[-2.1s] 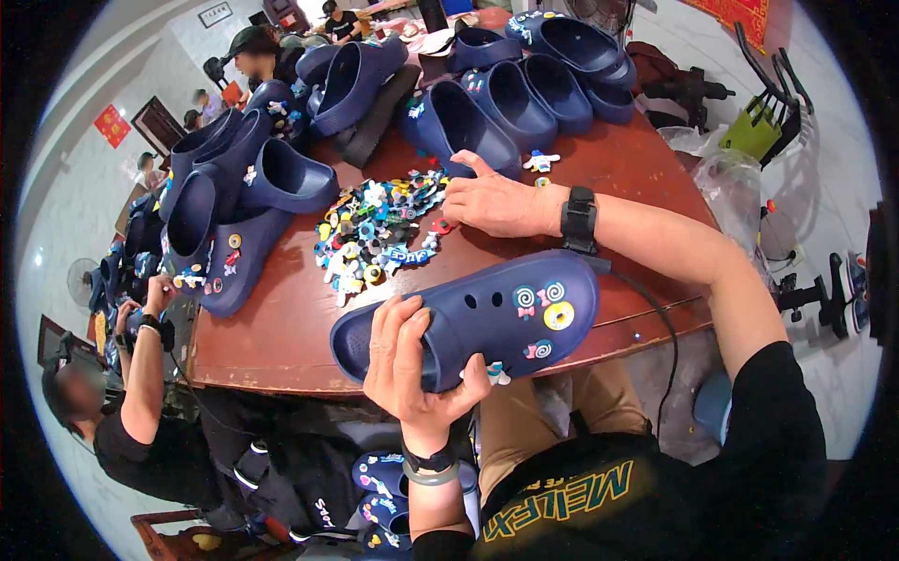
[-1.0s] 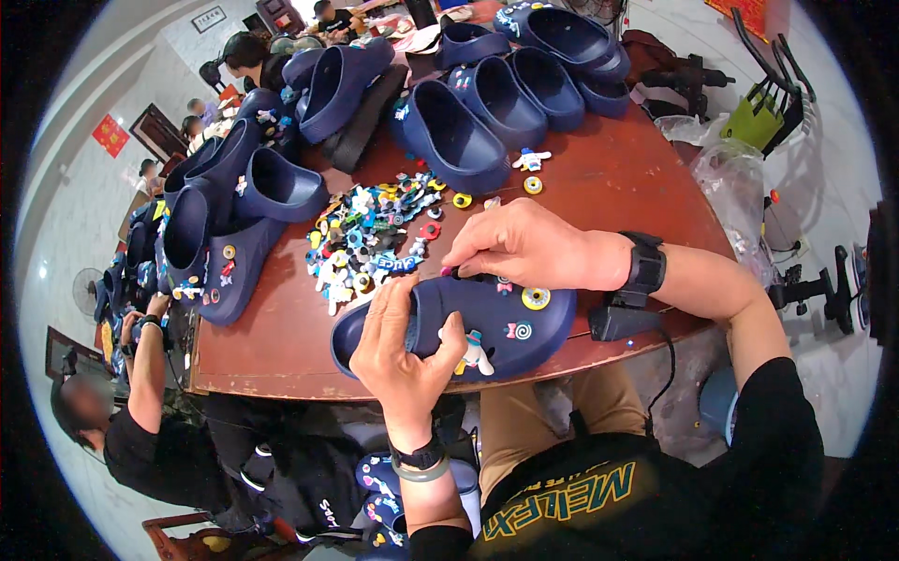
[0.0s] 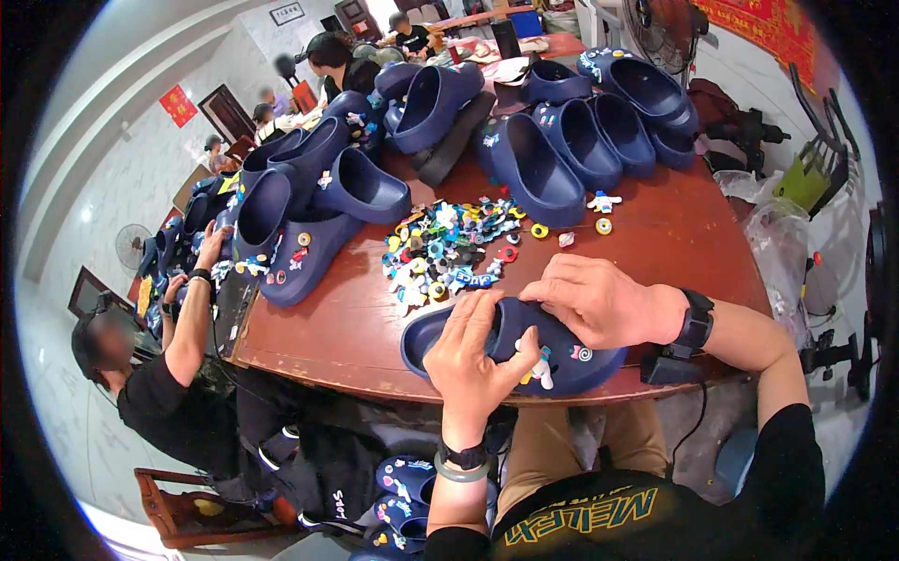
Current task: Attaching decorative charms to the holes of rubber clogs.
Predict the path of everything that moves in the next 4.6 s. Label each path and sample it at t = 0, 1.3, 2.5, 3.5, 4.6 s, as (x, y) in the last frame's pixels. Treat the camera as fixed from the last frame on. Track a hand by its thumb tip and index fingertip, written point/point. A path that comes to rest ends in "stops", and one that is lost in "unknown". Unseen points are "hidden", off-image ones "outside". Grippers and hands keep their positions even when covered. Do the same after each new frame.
navy clog with candy and white puppy charms: (513, 346) (543, 354) (396, 525) (421, 516) (421, 516)
left hand: (525, 329)/(497, 294) (474, 336)/(476, 304) (402, 548)/(404, 556) (491, 538)/(494, 550) (540, 343)/(536, 333)
right hand: (552, 314)/(527, 293) (561, 280)/(549, 298) (577, 262)/(587, 272) (556, 295)/(562, 300) (567, 232)/(566, 210)

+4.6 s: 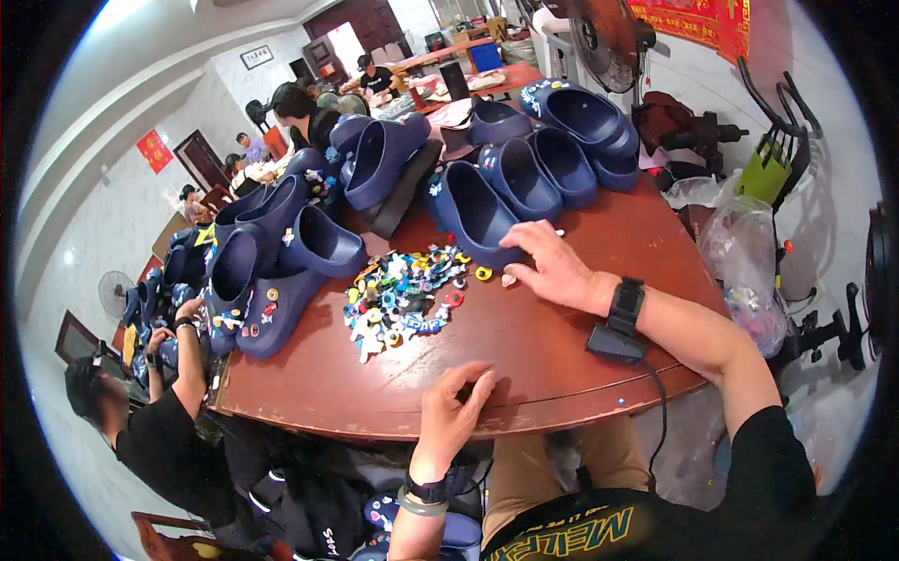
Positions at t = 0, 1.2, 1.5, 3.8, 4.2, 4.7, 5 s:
navy clog with heel strap: (579, 116) (570, 107) (598, 183) (501, 358) (507, 356) (489, 386) (483, 394)
blue ALICE lettering charm: hidden hidden hidden (427, 337) (421, 329) (429, 305) (496, 313)
green and white oblong charm: hidden hidden hidden (477, 351) (474, 342) (425, 348) (470, 327)
black and white cartoon charm: hidden hidden hidden hidden (431, 311) (446, 295) hidden
small white bunny charm: hidden hidden hidden hidden (453, 303) (469, 301) (527, 335)
round yellow charm: hidden hidden hidden (482, 306) (482, 299) (485, 321) (516, 363)
pale lilac heart charm: hidden hidden hidden (510, 303) (509, 296) (497, 342) (496, 388)
left hand: (489, 379)/(485, 370) (488, 379)/(487, 379) (522, 367)/(448, 329) (500, 384)/(448, 359) (511, 385)/(438, 361) (468, 439)/(414, 377) (391, 412)/(372, 369)
right hand: (508, 271)/(504, 250) (637, 138)/(634, 134) (687, 195)/(675, 178) unknown

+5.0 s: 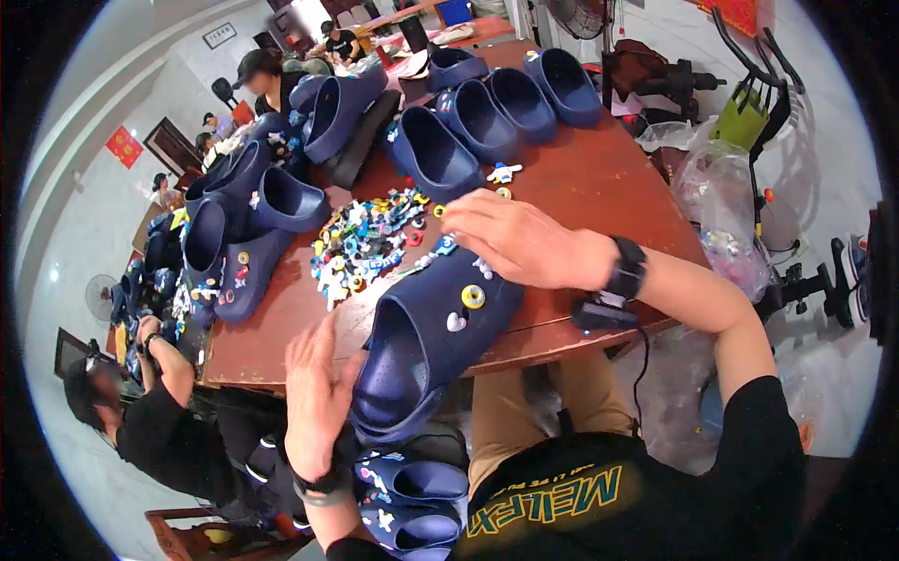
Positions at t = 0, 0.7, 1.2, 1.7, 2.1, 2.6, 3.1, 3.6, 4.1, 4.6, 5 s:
navy clog with heel strap: (435, 325) (441, 302) (442, 301) (445, 301) (445, 302) (450, 298) (441, 303) (437, 303) (433, 306) (414, 290) (412, 296)
blue ALICE lettering charm: (447, 244) (502, 214) (500, 217) (478, 225) (470, 222) (474, 206) (479, 189) stops
green and white oblong charm: (424, 261) hidden hidden (441, 248) (442, 250) (439, 252) (440, 253) (448, 251) (456, 248) (440, 249) (427, 249)
black and white cartoon charm: hidden hidden hidden (512, 240) (512, 241) (513, 242) hidden hidden hidden (464, 232) (456, 227)
small white bunny charm: (483, 266) hidden hidden (514, 266) (515, 270) (512, 270) (520, 273) (520, 274) (518, 274) (468, 254) (465, 255)
round yellow charm: (473, 296) (490, 293) (493, 293) (493, 292) (493, 294) (491, 298) (497, 298) (497, 295) (497, 295) (450, 281) (447, 282)
pale lilac heart charm: (455, 323) (467, 314) (471, 312) (470, 312) (469, 315) (467, 318) (475, 318) (476, 314) (476, 315) (429, 303) (428, 303)
left hand: (356, 356)/(334, 313) (453, 320)/(425, 344) (455, 319)/(429, 337) (456, 320)/(430, 341) (455, 322)/(430, 341) (452, 324)/(427, 340) (460, 326)/(433, 348) (461, 322)/(435, 344) (461, 321)/(437, 346) (416, 311)/(398, 340) (412, 309)/(395, 343)
right hand: (463, 246)/(454, 236) (394, 246)/(396, 240) (395, 238)/(427, 244) (441, 167)/(470, 212) (474, 246)/(484, 227) (470, 187)/(496, 210) (448, 258)/(447, 260) (434, 249)/(438, 250) (441, 237)/(450, 244) (482, 200)/(473, 196) (468, 246)/(441, 220)

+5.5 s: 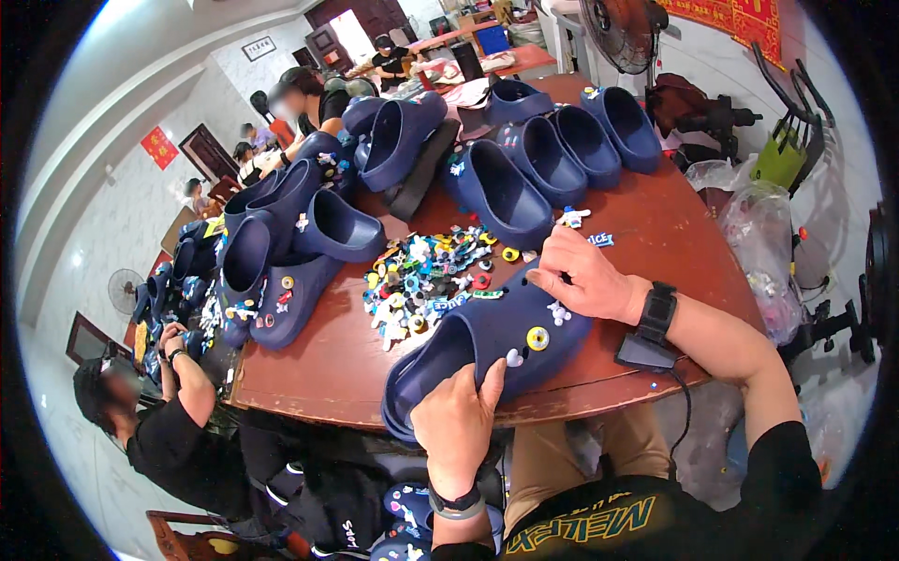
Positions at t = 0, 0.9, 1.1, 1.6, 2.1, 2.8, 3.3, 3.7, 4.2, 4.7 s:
black and white cartoon charm: (565, 278) hidden hidden hidden (599, 265) stops
round yellow charm: (537, 338) (538, 339) (537, 341) (535, 339) (538, 342) (538, 336) (536, 338) (533, 329) (540, 342) (577, 243)
left hand: (497, 363)/(472, 385) (499, 363)/(473, 386) (498, 364)/(472, 388) (495, 364)/(472, 385) (497, 366)/(473, 387) (492, 360)/(467, 387) (492, 363)/(468, 387) (493, 363)/(471, 385) (493, 361)/(469, 391) (476, 357)/(466, 374)
right hand: (532, 283)/(549, 278) (532, 291)/(557, 293) (538, 269)/(567, 275) (545, 309)/(532, 277) (519, 321)/(543, 310) (549, 247)/(573, 252) (523, 366)/(499, 285) (518, 343)/(501, 288) (519, 347)/(531, 335) (550, 260)/(573, 246)

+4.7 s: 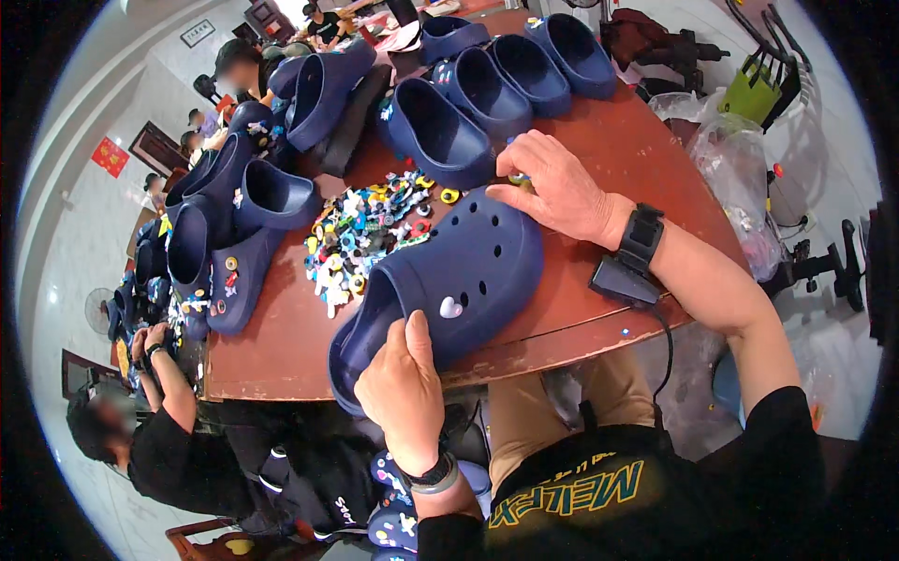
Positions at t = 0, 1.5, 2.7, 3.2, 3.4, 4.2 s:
navy clog with heel strap: (435, 290) (443, 307) (449, 306) (447, 304) (447, 303) (446, 310)
round yellow charm: (518, 178) (559, 217) stops
left hand: (417, 319)/(411, 337) (462, 326)/(430, 333) (469, 325)/(438, 336) (466, 325)/(434, 336) (468, 325)/(436, 335) (456, 338)/(432, 354)
right hand: (491, 200)/(516, 182) (446, 270)/(445, 238) (395, 237)/(430, 242) (438, 240)/(448, 241) (440, 232)/(449, 235) (431, 242)/(435, 246)

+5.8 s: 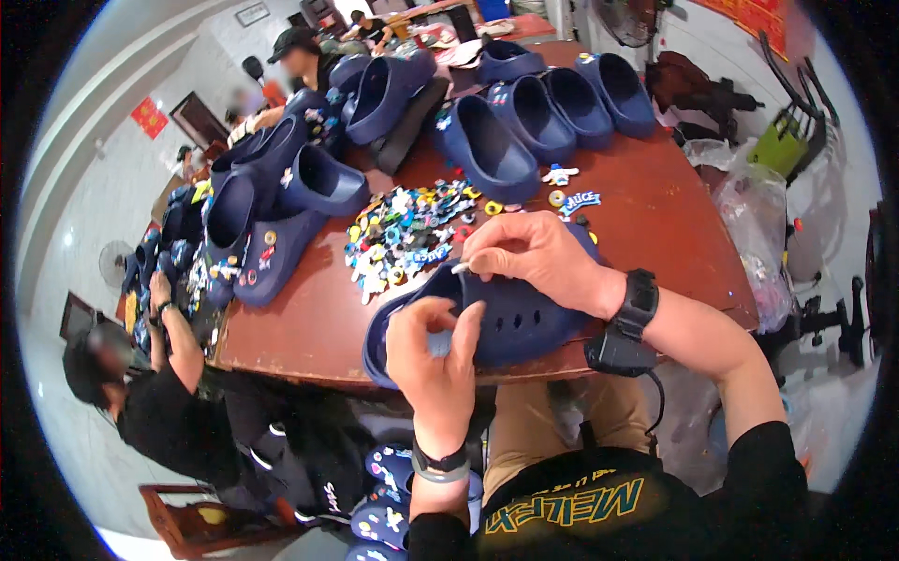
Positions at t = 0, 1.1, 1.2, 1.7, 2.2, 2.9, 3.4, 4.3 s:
navy clog with heel strap: (485, 311) (486, 313) (486, 313) (486, 313) (486, 313) (474, 318) (465, 325) (444, 385)
green and white oblong charm: (462, 266) (459, 288) (458, 289) (458, 286) (484, 265) hidden hidden hidden
left hand: (470, 306)/(451, 312) (461, 302)/(459, 287) (461, 305)/(459, 288) (467, 314)/(454, 304) (466, 312)/(449, 302) (478, 346)/(465, 338) (474, 369)/(461, 360) (462, 421)/(431, 441)
right hand: (472, 256)/(465, 258) (461, 274)/(458, 282) (460, 275)/(457, 283) (464, 293)/(463, 288) (478, 245)/(476, 258) (595, 162)/(596, 163) (580, 198)/(580, 184) (392, 285)/(361, 280)

